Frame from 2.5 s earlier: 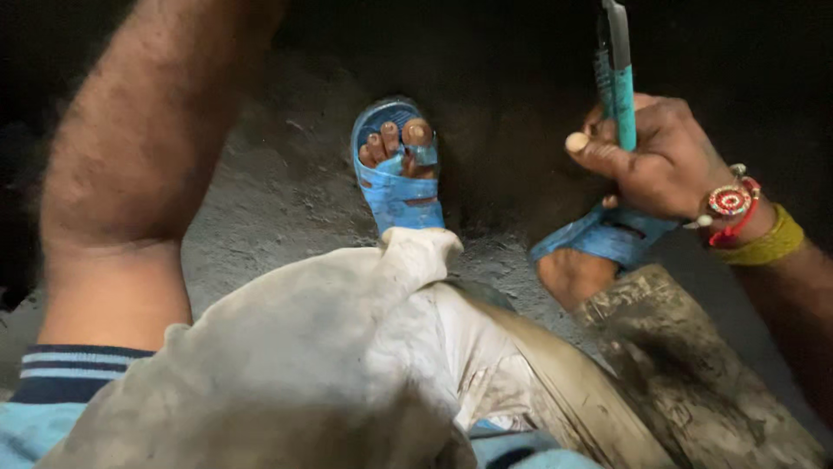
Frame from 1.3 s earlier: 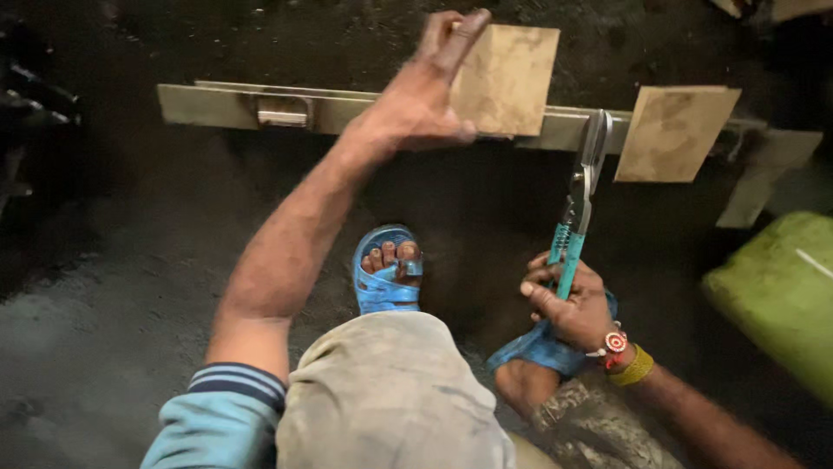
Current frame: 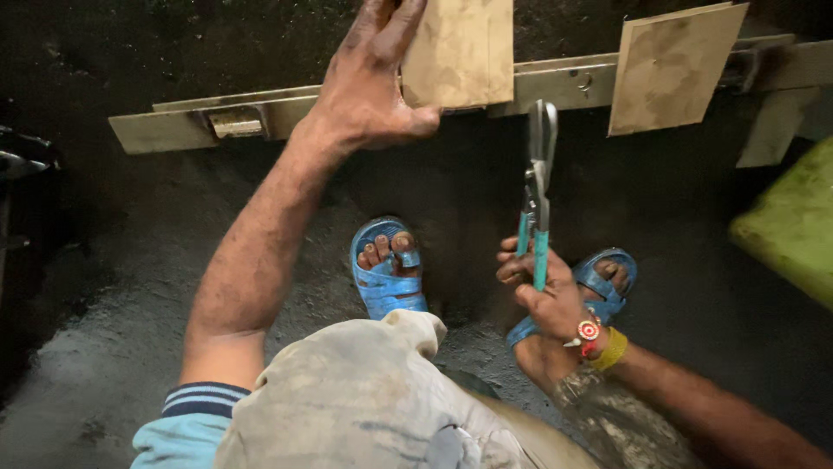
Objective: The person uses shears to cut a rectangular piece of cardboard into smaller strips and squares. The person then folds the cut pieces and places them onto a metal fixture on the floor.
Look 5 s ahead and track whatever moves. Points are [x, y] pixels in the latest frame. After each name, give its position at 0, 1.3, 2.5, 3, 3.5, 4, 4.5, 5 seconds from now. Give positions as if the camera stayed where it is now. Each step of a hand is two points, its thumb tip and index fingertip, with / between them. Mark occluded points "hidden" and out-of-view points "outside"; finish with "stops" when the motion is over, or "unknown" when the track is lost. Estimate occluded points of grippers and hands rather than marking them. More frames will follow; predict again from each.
teal-handled metal shears: [536, 195] [519, 176] [515, 171] [511, 174] [508, 175] [506, 182] [510, 171] [509, 156]
folded square cardboard with slits: [456, 50] [524, 6] [531, 20] [519, 26] [520, 28] [514, 47] [520, 45] [519, 54]
left hand: [426, 112]/outside [488, 85]/outside [504, 94]/outside [489, 60]/[497, 39] [488, 65]/[496, 44] [485, 35]/[484, 35] [491, 39]/[485, 44] [492, 48]/[494, 50]
right hand: [521, 291]/[504, 277] [512, 286]/[490, 264] [509, 273]/[494, 262] [505, 279]/[491, 263] [503, 270]/[498, 263] [504, 264]/[505, 257] [507, 253]/[509, 249] [509, 244]/[505, 234]

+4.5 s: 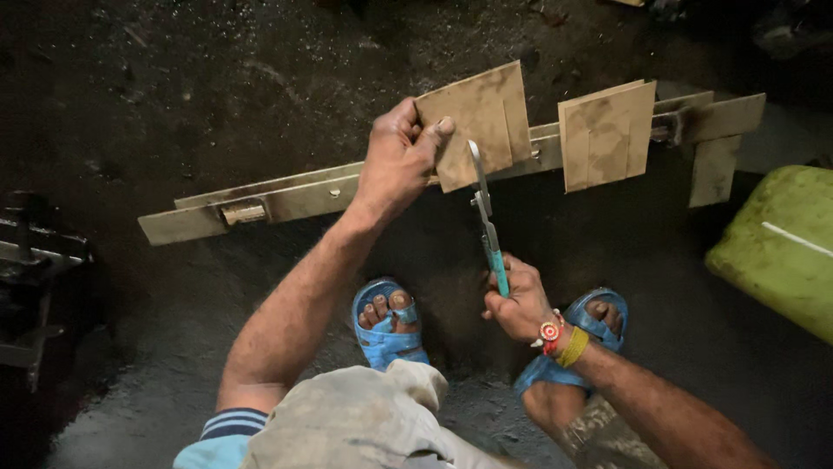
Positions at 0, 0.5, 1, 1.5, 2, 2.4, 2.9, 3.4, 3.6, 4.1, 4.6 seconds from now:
teal-handled metal shears: [487, 221] [484, 209] [481, 207] [487, 201] [489, 221] [491, 218] [574, 98] [560, 90] [534, 169] [503, 203] [503, 197]
folded square cardboard with slits: [474, 124] [475, 131] [474, 135] [479, 131] [464, 88] [428, 67] [486, 187] [455, 187] [404, 116] [444, 99] [447, 94]
left hand: [450, 122]/[446, 125] [451, 128]/[454, 129] [450, 132]/[454, 129] [451, 141]/[452, 140] [430, 113]/[433, 102] [394, 104]/[392, 105] [484, 263]/[487, 236] [456, 212]/[461, 196] [423, 144]/[428, 132] [454, 116]/[459, 107] [456, 115]/[466, 108]
right hand: [492, 295]/[494, 292] [493, 288]/[488, 278] [489, 289]/[491, 277] [489, 282]/[485, 268] [503, 314]/[488, 289] [497, 307]/[487, 299] [509, 248]/[507, 194] [518, 210]/[517, 196] [529, 269]/[518, 253] [507, 295]/[496, 287] [503, 291]/[484, 280]

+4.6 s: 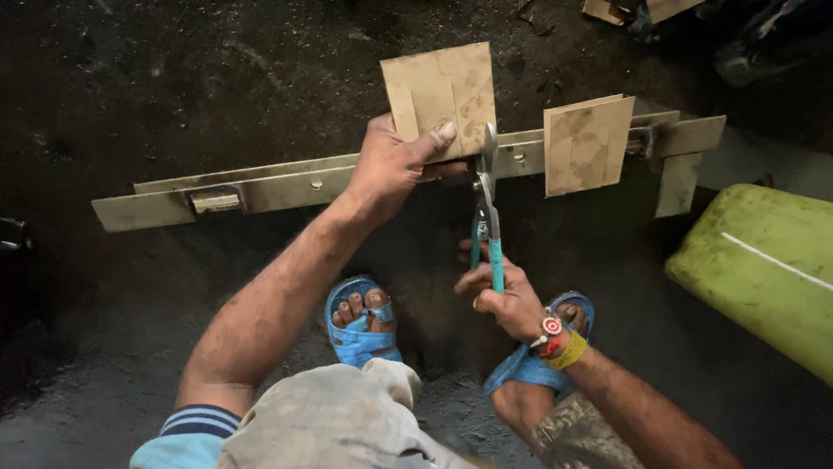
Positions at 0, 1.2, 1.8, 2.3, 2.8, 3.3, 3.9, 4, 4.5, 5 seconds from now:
teal-handled metal shears: [487, 208] [484, 209] [481, 221] [494, 245] [491, 243] [499, 232] [578, 251] [610, 269] [568, 253] [568, 253]
folded square cardboard with slits: [440, 103] [445, 104] [447, 118] [454, 167] [448, 193] [449, 206] [381, 155] [381, 112] [563, 136] [601, 107]
folded square cardboard, stained: [587, 145] [587, 145] [587, 145] [587, 145] [587, 145] [587, 145] [587, 145] [587, 145] [587, 145] [658, 40]
left hand: [448, 124]/[458, 118] [466, 144]/[463, 125] [460, 141]/[459, 129] [471, 167]/[468, 160] [462, 184]/[460, 181] [463, 200]/[464, 200] [379, 153]/[378, 127] [377, 120]/[364, 82] [572, 102]/[549, 104] [582, 86]/[576, 85]
right hand: [482, 302]/[464, 290] [478, 301]/[468, 298] [471, 299]/[471, 291] [479, 321]/[475, 294] [481, 316]/[473, 301] [484, 306]/[475, 284] [622, 325]/[621, 301] [649, 337]/[651, 317] [598, 266]/[623, 245] [648, 89]/[636, 72]

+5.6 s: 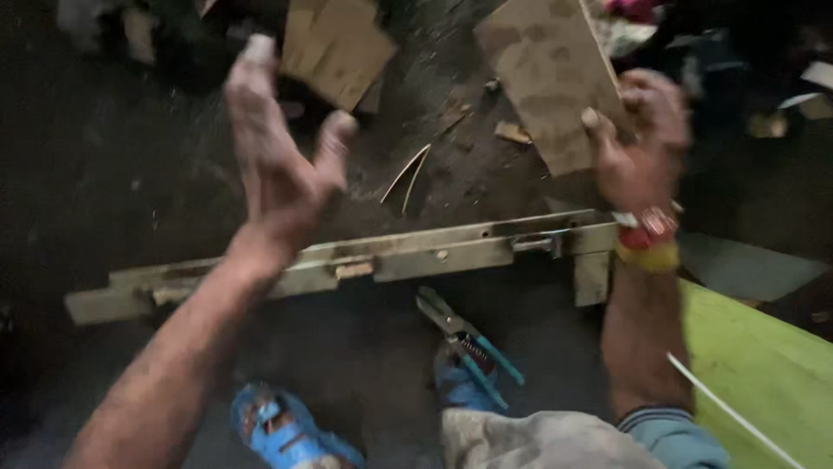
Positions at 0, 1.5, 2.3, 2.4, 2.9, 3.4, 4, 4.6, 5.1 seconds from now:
teal-handled metal shears: [465, 341] [450, 331] [425, 312] [426, 312] [420, 309] [423, 310] [426, 310] [428, 315] [430, 316]
large rectangular cardboard sheet: [552, 78] [288, 281] [248, 285] [250, 285] [289, 272] [284, 275] [286, 272] [290, 276] [293, 276]
left hand: [342, 123]/[265, 56] [381, 274]/[351, 189] [395, 262]/[346, 186] [393, 264]/[347, 183] [389, 262]/[366, 214] [391, 263]/[362, 209] [399, 272]/[371, 203] stops
right hand: [584, 111]/[605, 99] [471, 400]/[483, 404] [446, 398]/[429, 382] [444, 397]/[425, 380] [438, 396]/[418, 377] [443, 395]/[423, 378] [446, 400]/[424, 382] [444, 405]/[423, 390] [449, 402]/[429, 390]

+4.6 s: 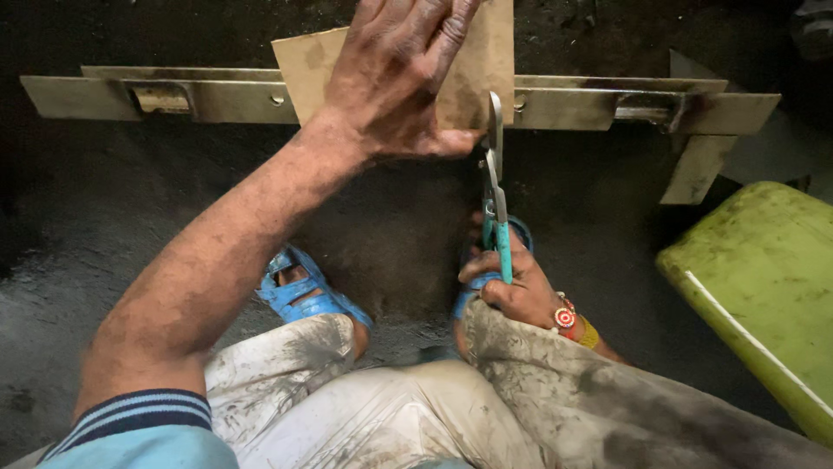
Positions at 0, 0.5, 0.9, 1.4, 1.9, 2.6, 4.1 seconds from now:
teal-handled metal shears: [495, 190] [494, 191] [491, 187] [489, 181] [490, 169] stops
large rectangular cardboard sheet: [397, 74] [397, 73] [404, 70] [411, 73] [420, 82] [420, 94] [140, 30]
left hand: [464, 127]/outside [463, 124]/outside [487, 136]/outside [486, 151]/outside [496, 164]/outside [487, 166]/[476, 9] [162, 133]/outside
right hand: [486, 292]/[465, 274] [490, 290]/[470, 274] [486, 265]/[476, 262] [487, 266]/[479, 259] [490, 264]/[483, 259] [493, 247]/[486, 237] [476, 268]/[457, 254]

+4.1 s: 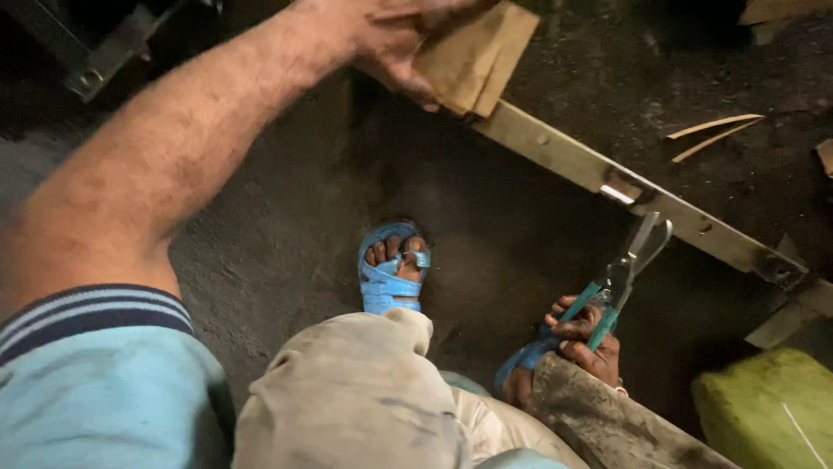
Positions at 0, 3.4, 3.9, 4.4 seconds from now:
teal-handled metal shears: [621, 278] [678, 214] [627, 228] [577, 228]
right hand: [569, 346]/[559, 329] [668, 313]/[648, 268] [612, 332]/[596, 300] [551, 322]/[539, 294]

